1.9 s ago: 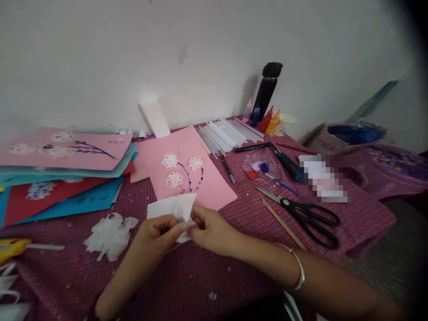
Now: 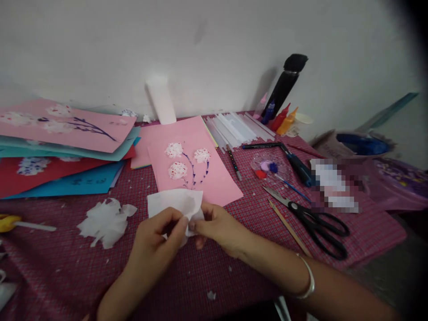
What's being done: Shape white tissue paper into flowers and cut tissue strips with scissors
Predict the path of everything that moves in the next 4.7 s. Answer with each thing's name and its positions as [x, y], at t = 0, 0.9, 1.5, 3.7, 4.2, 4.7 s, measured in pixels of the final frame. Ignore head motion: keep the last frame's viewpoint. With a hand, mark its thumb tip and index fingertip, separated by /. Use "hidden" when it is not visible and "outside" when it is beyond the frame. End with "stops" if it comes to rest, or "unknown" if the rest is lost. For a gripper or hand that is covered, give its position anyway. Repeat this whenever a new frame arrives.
white tissue paper sheet: [176, 207] [179, 209] [186, 217] [202, 213] [183, 211] [182, 208]
left hand: [185, 220]/[181, 236] [194, 235]/[187, 245] [188, 220]/[178, 238] [170, 201]/[174, 193] [165, 207]/[162, 189] [156, 204]/[157, 195]
right hand: [186, 229]/[186, 221] [197, 221]/[195, 223] [196, 225]/[206, 231] [199, 210]/[204, 209] [194, 220]/[195, 213] [190, 215]/[188, 209]

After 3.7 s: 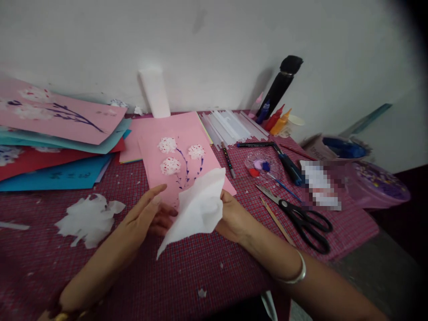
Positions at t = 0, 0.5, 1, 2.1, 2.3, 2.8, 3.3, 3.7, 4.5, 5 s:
white tissue paper sheet: [196, 210] [175, 208] [174, 205] [178, 204] [182, 204] [185, 205] [187, 205] [188, 211] [191, 212] [192, 223]
left hand: [162, 197]/[167, 189] [157, 203]/[153, 184] [147, 200]/[148, 191] [191, 234]/[192, 244] [197, 237]/[196, 223] [174, 225]/[181, 225] [184, 232]/[194, 234] [189, 244]/[199, 247] [188, 241]/[198, 245] [198, 232]/[187, 213]
right hand: [193, 206]/[198, 206] [188, 217]/[188, 210] [184, 212]/[181, 206] [187, 214]/[180, 217] [191, 206]/[180, 211] [195, 192]/[185, 198] [198, 188]/[189, 193] [197, 192]/[193, 189] [202, 191]/[203, 194] [194, 216]/[196, 216]

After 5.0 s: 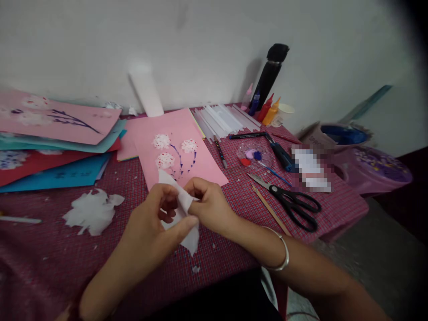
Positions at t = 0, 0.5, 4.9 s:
white tissue paper sheet: [182, 207] [183, 217] [199, 267]
left hand: [188, 214]/[178, 199] [178, 227]/[180, 234] [197, 271]/[180, 248]
right hand: [183, 201]/[186, 201] [191, 213]/[193, 215] [229, 238]/[228, 234]

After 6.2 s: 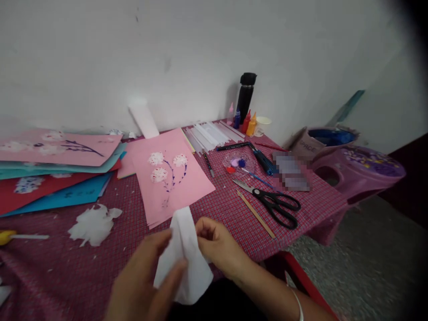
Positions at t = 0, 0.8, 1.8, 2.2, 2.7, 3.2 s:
white tissue paper sheet: [185, 255] [191, 263] [195, 245] [209, 247] [208, 251] [182, 251]
right hand: [185, 242]/[197, 240] [192, 252]/[201, 252] [208, 250]/[218, 249] [212, 254]/[213, 225] [213, 229]/[211, 226] [209, 239]/[205, 238]

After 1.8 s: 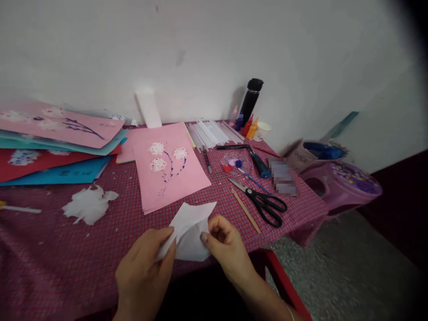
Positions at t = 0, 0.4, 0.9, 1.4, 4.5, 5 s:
white tissue paper sheet: [189, 232] [202, 234] [201, 237] [176, 237] [187, 245] [169, 246]
left hand: [169, 240]/[173, 237] [202, 272]/[212, 259] unknown
right hand: [200, 237]/[209, 238] [205, 240]/[208, 215] [208, 218]/[206, 216] [204, 226]/[200, 226] [213, 217]/[207, 220] [206, 243]/[202, 232]

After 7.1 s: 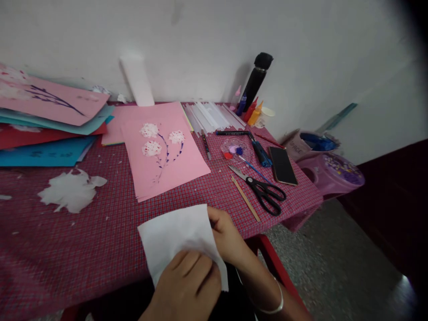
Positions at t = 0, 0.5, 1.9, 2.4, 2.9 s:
white tissue paper sheet: [182, 241] [196, 229] [181, 221] [187, 212] [195, 212]
right hand: [191, 228]/[189, 231] [203, 207]/[201, 206] [200, 214]/[197, 208] [203, 223]/[209, 220] [203, 220]/[212, 223]

